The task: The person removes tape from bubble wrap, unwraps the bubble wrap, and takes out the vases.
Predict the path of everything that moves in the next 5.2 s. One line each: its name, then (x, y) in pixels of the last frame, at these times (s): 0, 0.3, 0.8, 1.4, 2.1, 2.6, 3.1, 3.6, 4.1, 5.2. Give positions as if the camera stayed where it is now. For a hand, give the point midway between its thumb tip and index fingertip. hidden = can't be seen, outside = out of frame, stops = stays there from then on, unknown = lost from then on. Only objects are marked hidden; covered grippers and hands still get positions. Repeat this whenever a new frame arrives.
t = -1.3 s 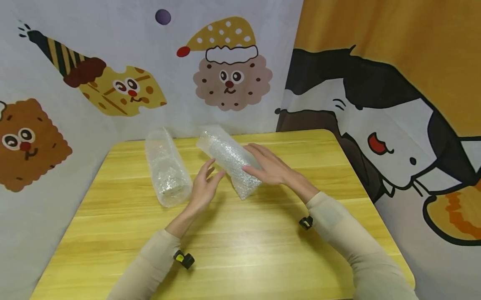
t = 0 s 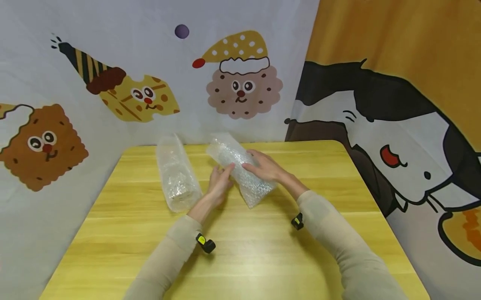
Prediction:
pale blue ribbed glass vase: (243, 170) (243, 171) (242, 174) (242, 186) (238, 200) (235, 200) (240, 200) (241, 201) stops
clear bubble wrap sheet: (241, 169) (242, 170) (241, 173) (242, 185) (238, 198) (235, 198) (238, 198) (240, 200) stops
left hand: (231, 162) (232, 162) (232, 164) (231, 173) (228, 180) (227, 179) (233, 182) (234, 184) (237, 184) (238, 184)
right hand: (246, 156) (246, 157) (246, 162) (246, 176) (244, 191) (245, 192) (251, 193) (256, 189) stops

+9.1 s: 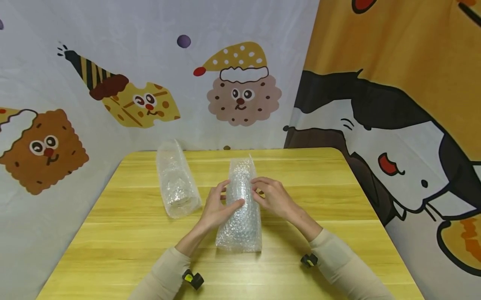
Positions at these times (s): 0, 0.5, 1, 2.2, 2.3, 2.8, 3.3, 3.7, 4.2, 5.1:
pale blue ribbed glass vase: (242, 208) (243, 209) (243, 208) (242, 208) (242, 208) (241, 208) (241, 207) (240, 208) (239, 208) (253, 213)
clear bubble wrap sheet: (241, 207) (242, 207) (241, 207) (241, 206) (240, 206) (243, 206) (246, 206) (248, 207) (247, 207) (262, 211)
left hand: (238, 190) (238, 190) (238, 190) (238, 191) (237, 191) (237, 191) (236, 192) (235, 191) (234, 192) (245, 197)
right hand: (254, 193) (254, 192) (255, 193) (256, 190) (256, 190) (266, 192) (275, 193) (278, 191) (278, 196) (291, 200)

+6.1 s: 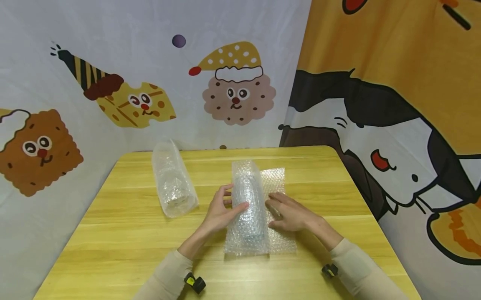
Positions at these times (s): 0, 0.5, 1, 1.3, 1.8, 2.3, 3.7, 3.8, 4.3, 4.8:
pale blue ribbed glass vase: (249, 211) (246, 211) (242, 211) (241, 211) (240, 211) (238, 210) (223, 212) stops
clear bubble wrap sheet: (259, 209) (257, 209) (254, 210) (254, 210) (254, 210) (252, 210) (245, 210) stops
left hand: (241, 195) (236, 196) (229, 198) (227, 197) (247, 198) (247, 201) (217, 203) (216, 204) (220, 202) (227, 195)

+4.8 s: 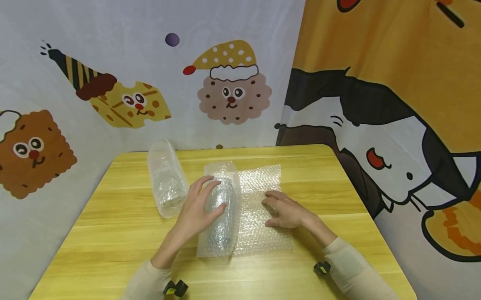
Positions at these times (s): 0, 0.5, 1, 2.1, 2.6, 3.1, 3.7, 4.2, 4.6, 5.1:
bubble-wrapped clear glass vase: (168, 179) (168, 179) (169, 179) (155, 176) (149, 176) (147, 175) (140, 175) (137, 175) stops
left hand: (223, 195) (193, 184) (187, 192) (163, 188) (159, 189) (159, 191) (146, 189) (147, 187) (182, 182) (219, 190)

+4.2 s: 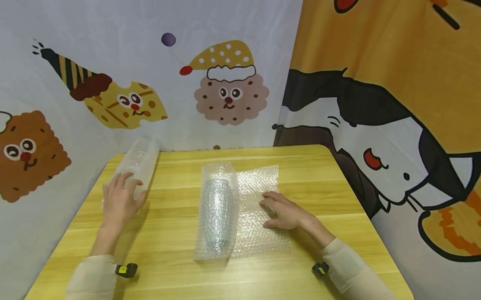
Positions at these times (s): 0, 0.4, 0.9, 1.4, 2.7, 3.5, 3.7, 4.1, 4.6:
pale blue ribbed glass vase: (218, 212) (218, 212) (218, 212) (218, 212) (205, 213) (204, 213) (202, 214) (198, 213) (196, 213)
clear bubble wrap sheet: (241, 212) (241, 212) (241, 212) (242, 212) (233, 212) (233, 212) (232, 213) (229, 213) (228, 213)
left hand: (143, 189) (179, 184) (216, 192) (221, 197) (196, 201) (212, 207) (208, 207) (200, 207) (189, 205)

